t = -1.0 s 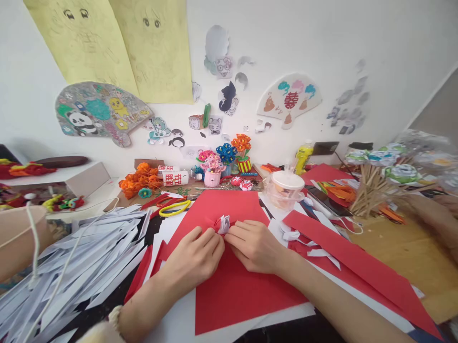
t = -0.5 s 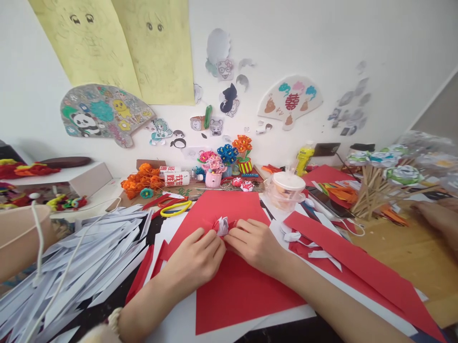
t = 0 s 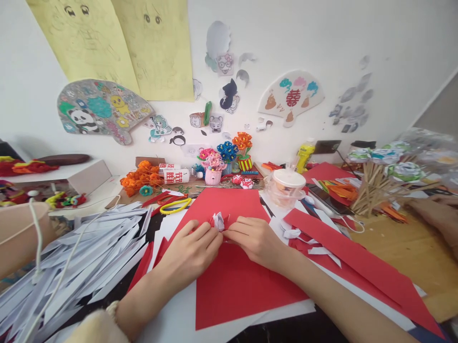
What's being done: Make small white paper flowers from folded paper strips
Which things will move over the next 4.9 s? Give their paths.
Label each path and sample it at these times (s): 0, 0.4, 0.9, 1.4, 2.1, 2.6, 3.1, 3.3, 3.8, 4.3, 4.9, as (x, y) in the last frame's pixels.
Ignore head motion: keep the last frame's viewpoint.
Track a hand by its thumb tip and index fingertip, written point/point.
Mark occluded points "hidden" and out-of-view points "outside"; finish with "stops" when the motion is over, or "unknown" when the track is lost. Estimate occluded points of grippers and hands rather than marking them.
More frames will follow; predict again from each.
left hand: (217, 239)/(215, 246) (217, 240)/(218, 246) (217, 238)/(221, 240) (219, 241)/(220, 245) (215, 247)/(223, 248) (218, 238)/(221, 243) (225, 240)/(223, 242) (225, 238)/(223, 245) (221, 231)/(220, 245) (218, 226)/(217, 238) (217, 220)/(214, 231)
right hand: (233, 235)/(227, 240) (227, 238)/(225, 239) (229, 239)/(230, 241) (230, 242)/(236, 250) (232, 243)/(230, 250) (232, 236)/(228, 244) (233, 232)/(229, 242) (233, 232)/(230, 242) (222, 247)/(231, 243) (229, 241)/(235, 251) (229, 242)/(229, 248)

